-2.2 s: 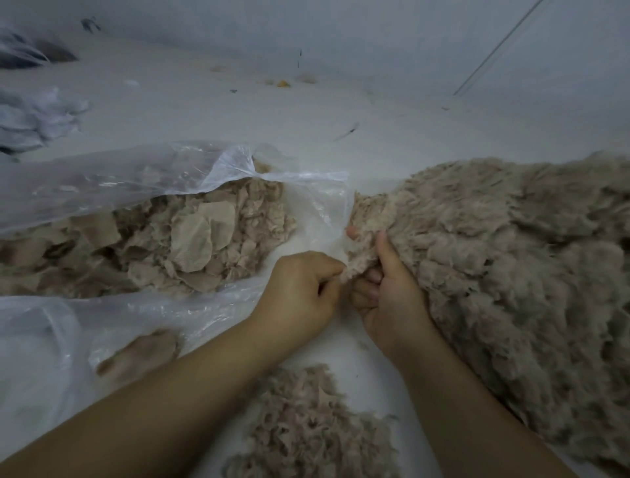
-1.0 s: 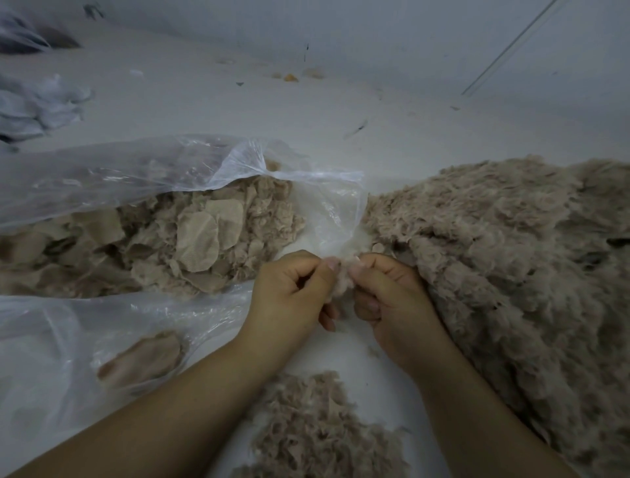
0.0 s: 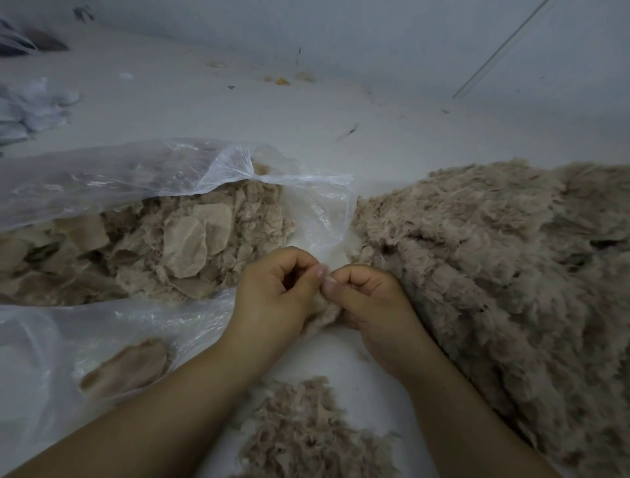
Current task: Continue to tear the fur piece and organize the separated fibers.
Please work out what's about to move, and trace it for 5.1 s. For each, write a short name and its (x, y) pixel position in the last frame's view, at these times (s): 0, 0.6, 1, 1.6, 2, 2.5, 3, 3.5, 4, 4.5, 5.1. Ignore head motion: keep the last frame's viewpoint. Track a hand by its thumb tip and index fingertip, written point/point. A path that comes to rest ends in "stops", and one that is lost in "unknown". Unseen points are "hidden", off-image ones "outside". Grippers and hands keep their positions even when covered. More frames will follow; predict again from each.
small beige fur patch: (323, 307) (324, 298) (314, 310) (330, 277) (337, 284) (327, 273) (274, 241) stops
small beige fur patch: hidden hidden hidden hidden hidden hidden hidden hidden (365, 253) (361, 252) (358, 270)
left hand: (321, 266)/(325, 280) (314, 256)/(316, 281) (316, 251)/(318, 268) (338, 269)/(322, 276) (321, 259)/(321, 277) (303, 257)/(294, 256) (309, 263)/(330, 262) (364, 258)/(374, 270) (328, 291)/(363, 281) (350, 271)/(354, 273) (324, 275)/(338, 284)
right hand: (324, 279)/(318, 293) (332, 268)/(325, 291) (316, 277)/(323, 296) (342, 263)/(336, 284) (336, 263)/(322, 278) (349, 256)/(330, 275) (367, 249)/(355, 276) (395, 242)/(369, 281) (401, 240)/(384, 288) (394, 243)/(366, 247) (395, 244)/(381, 276)

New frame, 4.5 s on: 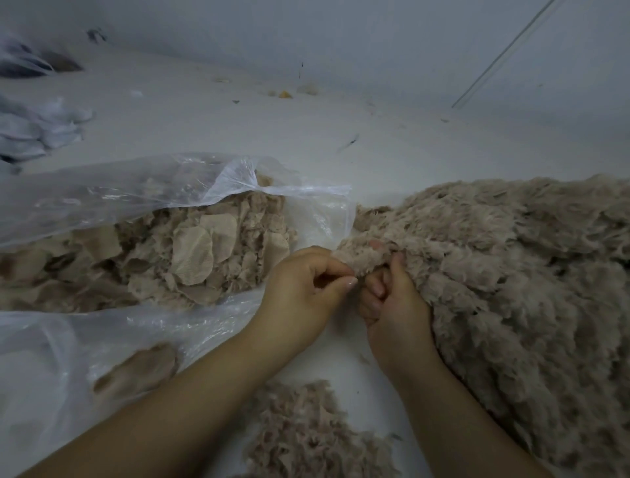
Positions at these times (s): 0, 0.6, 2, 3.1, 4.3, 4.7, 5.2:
small beige fur patch: (360, 258) (357, 275) (346, 301) (334, 287) (337, 286) (333, 303) (347, 285)
left hand: (350, 277)/(353, 278) (325, 280)/(339, 290) (339, 296)/(351, 273) (310, 261)/(315, 268) (324, 266)/(321, 285) (328, 263)/(326, 257) (355, 353)/(329, 357)
right hand: (393, 249)/(365, 253) (393, 250)/(380, 281) (354, 258)/(337, 270) (350, 262)/(333, 280) (359, 251)/(327, 278) (334, 273)/(321, 298) (348, 268)/(331, 270)

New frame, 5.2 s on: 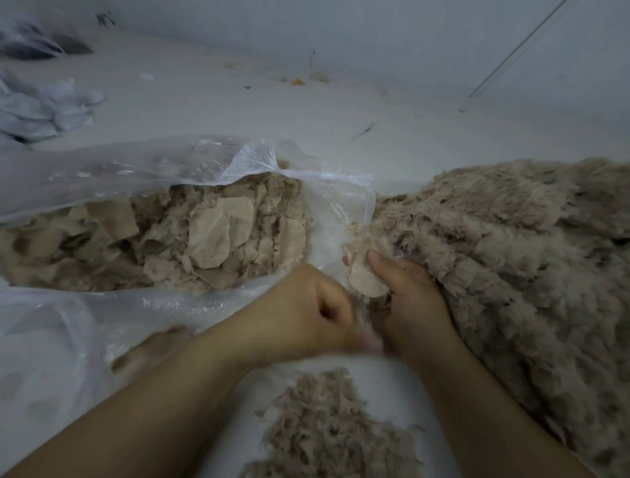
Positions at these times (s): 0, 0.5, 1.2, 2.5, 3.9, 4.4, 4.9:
small beige fur patch: (366, 273) (360, 291) (326, 248) hidden hidden hidden hidden
small beige fur patch: hidden hidden hidden hidden (360, 277) (346, 266) (352, 266)
left hand: (379, 341)/(351, 344) (348, 263)/(345, 285) (302, 248)/(308, 271) (363, 249)/(376, 249) (337, 246)/(343, 262) (373, 264)/(346, 250) (338, 248)/(341, 266)
right hand: (368, 255)/(349, 257) (359, 256)/(337, 268) (354, 260)/(350, 287) (395, 249)/(379, 241) (379, 247)/(367, 243) (360, 262)/(347, 279) (362, 256)/(376, 285)

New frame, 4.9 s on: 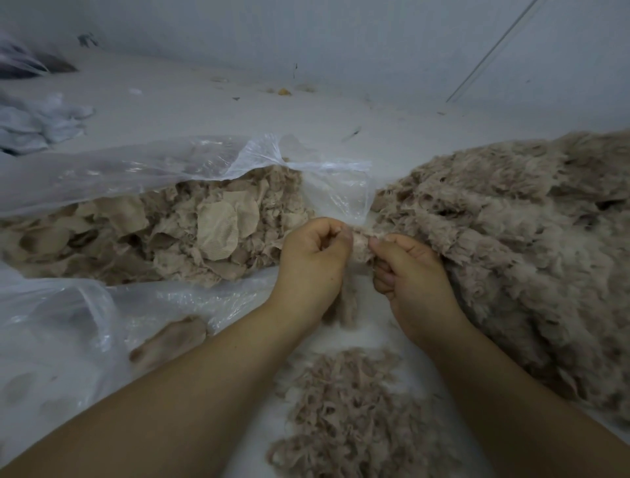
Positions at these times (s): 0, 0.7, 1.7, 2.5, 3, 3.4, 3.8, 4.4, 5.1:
small beige fur patch: (359, 248) (366, 271) (356, 255) (356, 258) (355, 252) (355, 253) (355, 251) (348, 251) (282, 184)
left hand: (344, 233)/(350, 248) (355, 233)/(357, 250) (328, 229)/(337, 239) (335, 230)/(331, 261) (353, 272)/(340, 282) (377, 288)/(367, 299) (381, 286)/(354, 288) (376, 315)/(378, 314) (282, 233)/(292, 176)
right hand: (368, 239)/(384, 263) (362, 235)/(354, 250) (371, 233)/(357, 248) (360, 236)/(347, 256) (366, 234)/(352, 255) (368, 232)/(356, 261) (368, 232)/(352, 254) (360, 237)/(356, 261) (364, 236)/(342, 249)

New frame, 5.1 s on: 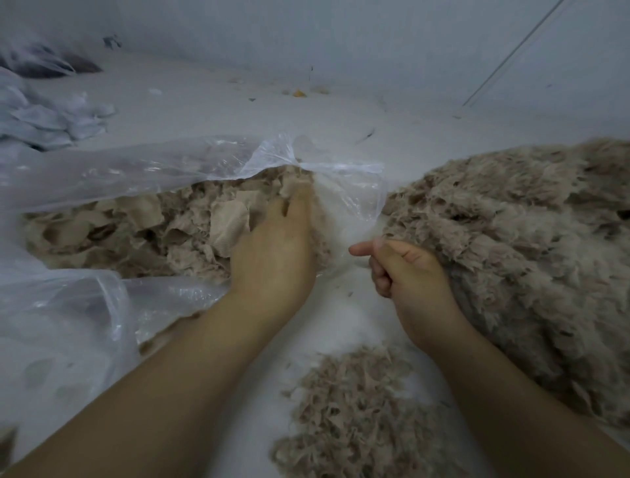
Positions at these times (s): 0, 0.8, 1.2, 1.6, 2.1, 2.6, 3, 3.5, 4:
small beige fur patch: (294, 184) (288, 208) stops
small beige fur patch: hidden (352, 280) (360, 271) (349, 296) (359, 257) (363, 277) (350, 256) (347, 258) (321, 238)
left hand: (293, 233)/(304, 177) (360, 295)/(378, 225) (343, 245)/(347, 253) (358, 250)/(358, 267) (372, 271)/(367, 301) (355, 251)/(347, 272) (335, 234)/(330, 260) (330, 232)/(325, 255) (302, 216)/(300, 238)
right hand: (374, 238)/(351, 251) (346, 265)/(348, 283) (369, 242)/(356, 258) (345, 265)/(343, 275) (374, 239)/(375, 264) (366, 246)/(353, 262) (365, 239)/(361, 269) (367, 248)/(363, 271) (354, 272)/(359, 289)

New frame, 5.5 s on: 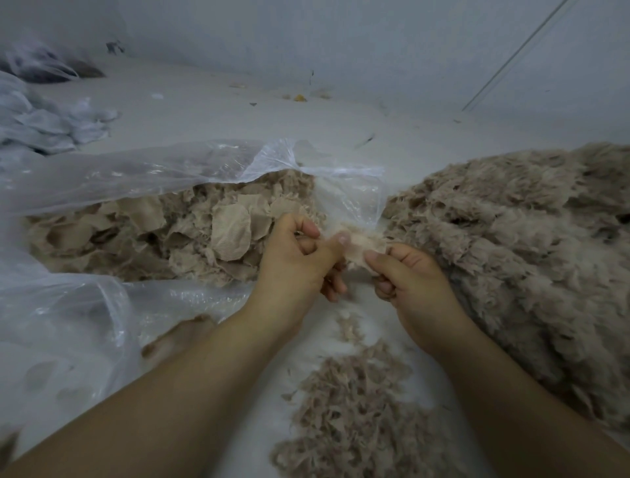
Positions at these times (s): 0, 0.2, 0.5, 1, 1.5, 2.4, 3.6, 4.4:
large beige fur sheet: (534, 268) (534, 268) (534, 268) (534, 268) (534, 268) (568, 288) (548, 277) (548, 277)
small beige fur patch: (360, 246) (363, 260) (365, 259) (290, 214) stops
small beige fur patch: hidden hidden hidden hidden hidden (391, 267) (371, 279) (367, 273)
left hand: (340, 237)/(316, 236) (360, 265)/(336, 248) (353, 257)/(349, 241) (302, 244)/(304, 251) (367, 259)/(373, 250) (366, 282)/(365, 290) (344, 264)/(354, 248) (353, 258)/(359, 257)
right hand: (367, 252)/(379, 271) (363, 245)/(350, 273) (373, 242)/(358, 263) (381, 240)/(362, 261) (406, 237)/(391, 260) (423, 239)/(399, 232) (377, 246)/(370, 254) (380, 239)/(361, 266)

